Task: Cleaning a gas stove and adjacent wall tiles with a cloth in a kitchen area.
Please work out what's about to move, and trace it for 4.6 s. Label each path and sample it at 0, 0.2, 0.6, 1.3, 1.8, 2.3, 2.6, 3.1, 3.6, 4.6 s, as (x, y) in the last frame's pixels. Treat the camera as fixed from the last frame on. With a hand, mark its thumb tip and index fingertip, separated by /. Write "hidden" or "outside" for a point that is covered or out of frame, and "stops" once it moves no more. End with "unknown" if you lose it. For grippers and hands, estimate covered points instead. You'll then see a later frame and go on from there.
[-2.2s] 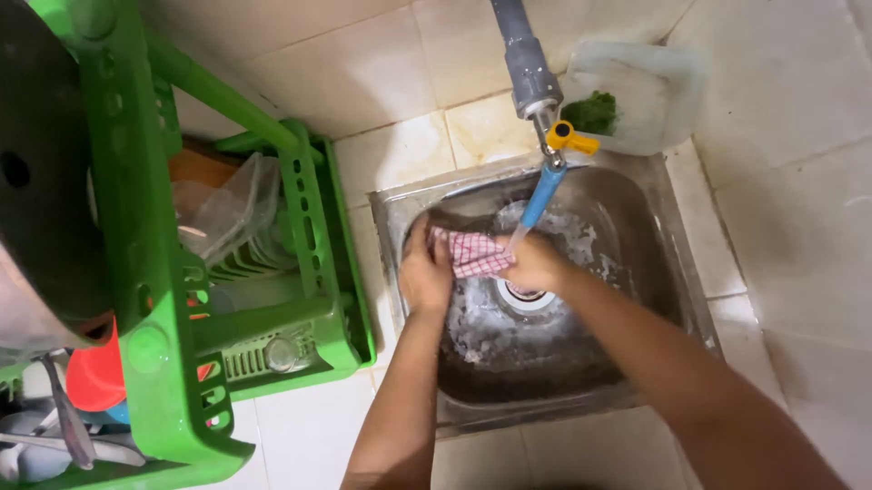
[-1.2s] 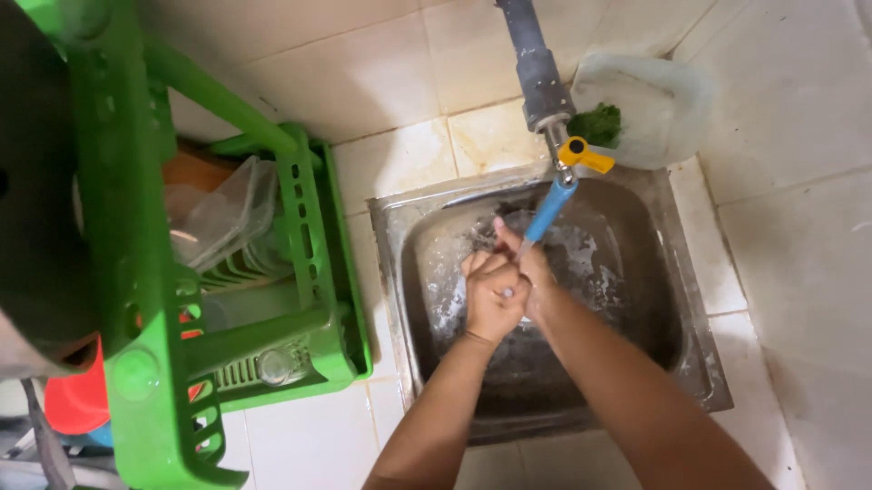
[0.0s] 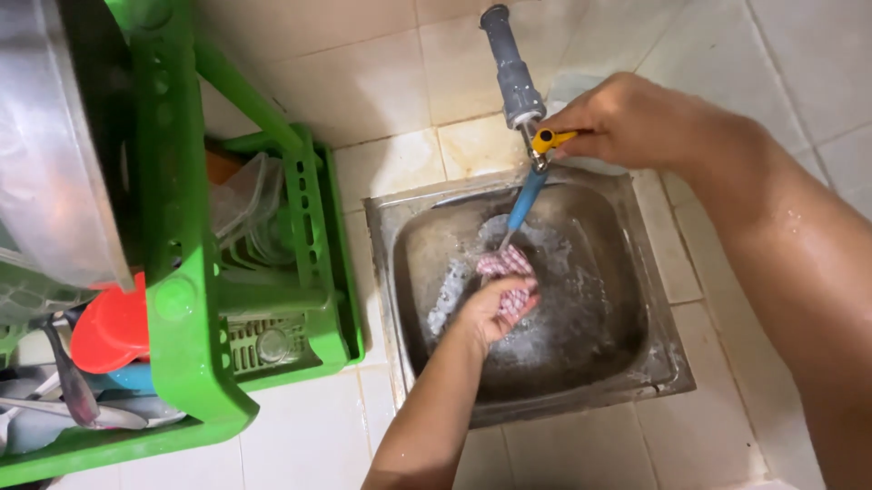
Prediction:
red and white checked cloth: (508, 279) (517, 279) (527, 297) (488, 298) (475, 331) (256, 406) (179, 463) outside outside outside
yellow tap handle: (553, 139) (539, 129) (522, 126) (522, 126) (522, 126) hidden hidden hidden hidden hidden
left hand: (529, 281)/(523, 274) (527, 283)/(536, 279) (527, 301)/(548, 296) (524, 319)/(523, 319) (471, 356)/(453, 308) (208, 422)/(236, 397) (138, 441)/(179, 424) outside/(65, 489) outside outside
right hand: (560, 154)/(541, 127) (565, 149)/(552, 130) (545, 273)/(495, 260) (468, 298)/(475, 305) (482, 276)/(481, 296) (308, 398)/(312, 379) (186, 460)/(199, 427) outside/(100, 444) outside outside

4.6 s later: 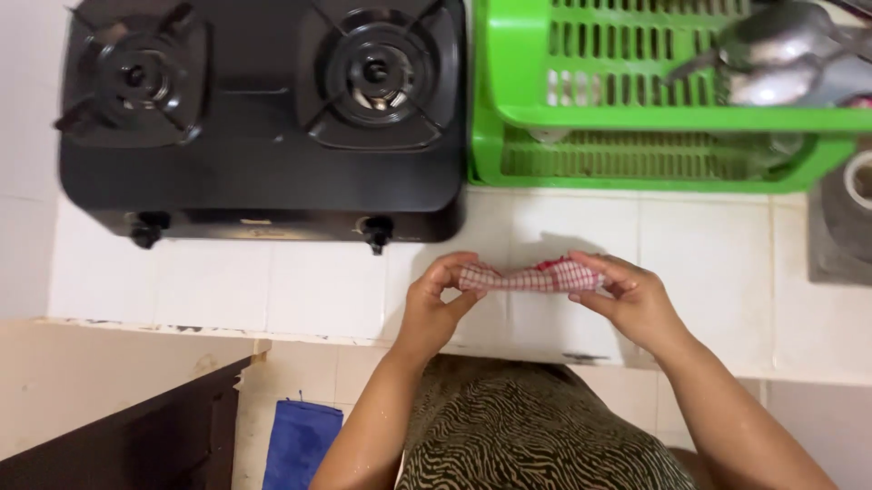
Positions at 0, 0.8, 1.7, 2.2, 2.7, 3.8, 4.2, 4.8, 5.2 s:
red and white checked cloth: (529, 278) (209, 57) outside (278, 114) (263, 96) (252, 84) outside outside outside
left hand: (481, 292)/(478, 260) (164, 34)/outside (62, 31)/(32, 8) (72, 43)/(48, 24) (19, 30)/(8, 19) (87, 38)/(53, 18) (93, 44)/(66, 20) (94, 48)/(68, 15) (79, 44)/(65, 16)
right hand: (575, 299)/(570, 255) (209, 149)/(220, 104) outside (279, 156)/(264, 121) (258, 144)/(240, 104) (234, 112)/(249, 78) outside outside outside

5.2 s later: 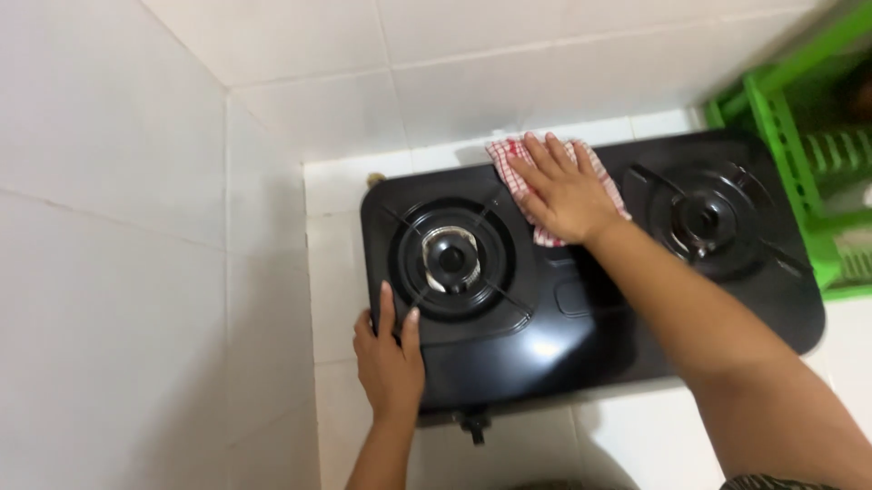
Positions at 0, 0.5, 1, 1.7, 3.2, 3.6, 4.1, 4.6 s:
red and white checked cloth: (552, 188) (652, 338) (541, 193) (593, 349) (537, 334) (530, 393) (580, 386) (623, 335)
black burner pan support: (451, 261) (451, 261) (451, 261) (451, 261) (461, 290) (443, 316) (523, 344) (582, 366)
left hand: (415, 312)/(385, 283) (414, 313)/(388, 284) (417, 312)/(394, 286) (415, 313)/(393, 286) (423, 329)/(410, 330) (413, 389)/(434, 343) (497, 427)/(517, 382) (560, 434)/(566, 388)
right hand: (519, 198)/(509, 162) (622, 366)/(623, 319) (508, 178)/(506, 147) (545, 380)/(562, 325) (520, 321)/(516, 299) (550, 417)/(532, 390) (596, 394)/(577, 382) (633, 376)/(615, 356)

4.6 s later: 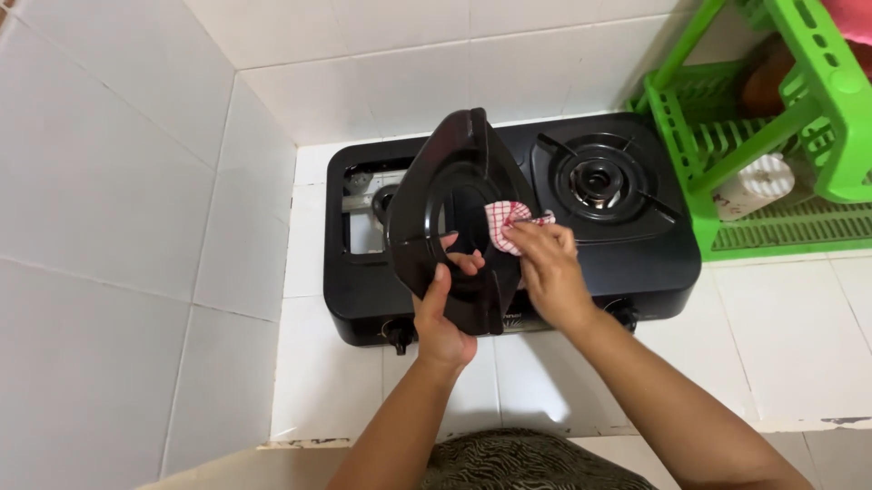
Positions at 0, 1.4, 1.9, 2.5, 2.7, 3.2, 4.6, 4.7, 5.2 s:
red and white checked cloth: (512, 226) (554, 250) (549, 229) (563, 186) (507, 205) (534, 209) (615, 180) (581, 230) (459, 277)
black burner pan support: (461, 223) (485, 246) (495, 247) (526, 287) (526, 287) (513, 284) (502, 239) (507, 225) (499, 224)
left hand: (436, 265)/(448, 240) (445, 254)/(468, 221) (455, 267)/(476, 220) (462, 279)/(503, 251) (458, 280)/(485, 283) (456, 284)/(474, 285) (455, 241)/(494, 244) (453, 226)/(508, 223) (454, 240)/(480, 213)
right hand: (524, 265)/(503, 240) (579, 266)/(550, 255) (571, 239)/(546, 238) (589, 213)/(569, 220) (553, 240)/(535, 247) (578, 227)/(560, 237) (632, 179)/(605, 158) (582, 213)/(575, 192) (469, 294)/(461, 241)

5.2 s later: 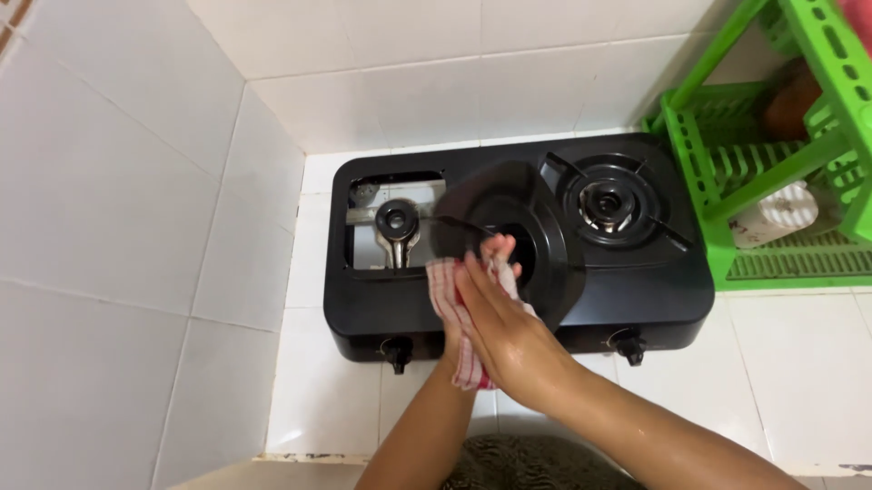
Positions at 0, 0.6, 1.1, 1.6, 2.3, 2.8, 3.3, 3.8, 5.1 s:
red and white checked cloth: (463, 313) (440, 346) (391, 333) (342, 314) (401, 287) (427, 281) (494, 289) (438, 261) (393, 246)
black burner pan support: (507, 253) (473, 242) (406, 246) (356, 235) (359, 232) (350, 240) (351, 254) (361, 270) (401, 333)
left hand: (459, 269)/(488, 242) (379, 269)/(445, 234) (358, 297)/(404, 250) (296, 295)/(355, 244) (276, 267)/(336, 234) (279, 269)/(331, 248) (276, 262)/(324, 251) (293, 264)/(343, 271) (344, 306)/(380, 302)
right hand: (473, 330)/(466, 277) (455, 357)/(428, 334) (405, 323)/(392, 304) (347, 324)/(342, 291) (403, 330)/(388, 295) (445, 300)/(421, 278) (523, 298)/(497, 275) (465, 288)/(430, 284) (413, 286)/(384, 293)

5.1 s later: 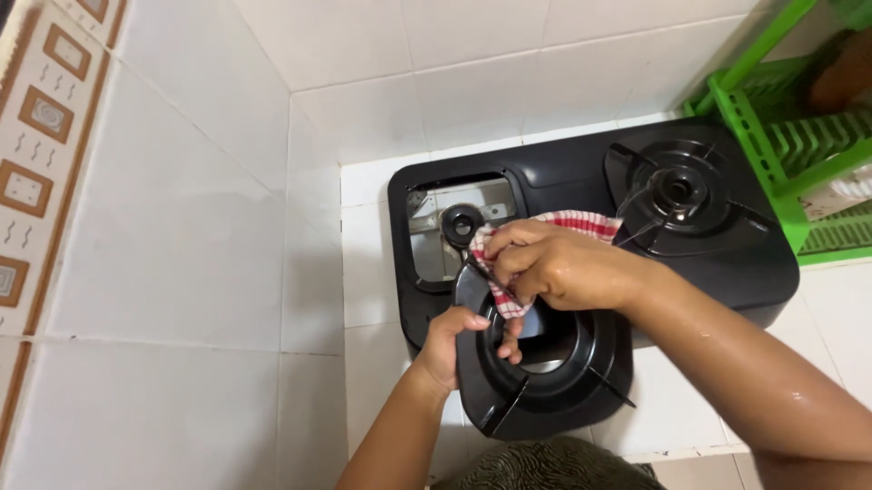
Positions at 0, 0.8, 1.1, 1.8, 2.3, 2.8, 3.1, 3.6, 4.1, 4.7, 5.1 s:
red and white checked cloth: (525, 252) (614, 227) (536, 289) (620, 211) (532, 185) (554, 281) (598, 230) (563, 201) (529, 302) (612, 258) (574, 207)
black burner pan support: (542, 340) (495, 283) (501, 255) (549, 261) (537, 251) (512, 218) (526, 239) (535, 274) (519, 235) (527, 247) (518, 245)
left hand: (476, 318)/(508, 310) (441, 280)/(478, 286) (441, 253)/(480, 248) (469, 249)/(515, 260) (444, 233)/(479, 230) (411, 220)/(480, 221) (430, 232)/(501, 249) (438, 248)/(505, 265) (427, 234)/(487, 238) (430, 236)/(503, 261) (417, 240)/(490, 258)
right hand: (550, 291)/(523, 301) (632, 223)/(604, 214) (535, 338)/(531, 290) (629, 194)/(640, 188) (527, 232)/(516, 198) (560, 311)/(551, 299) (596, 212)/(603, 202) (566, 222)/(553, 198) (528, 349)/(505, 319) (621, 237)/(619, 218) (560, 231)/(553, 208)

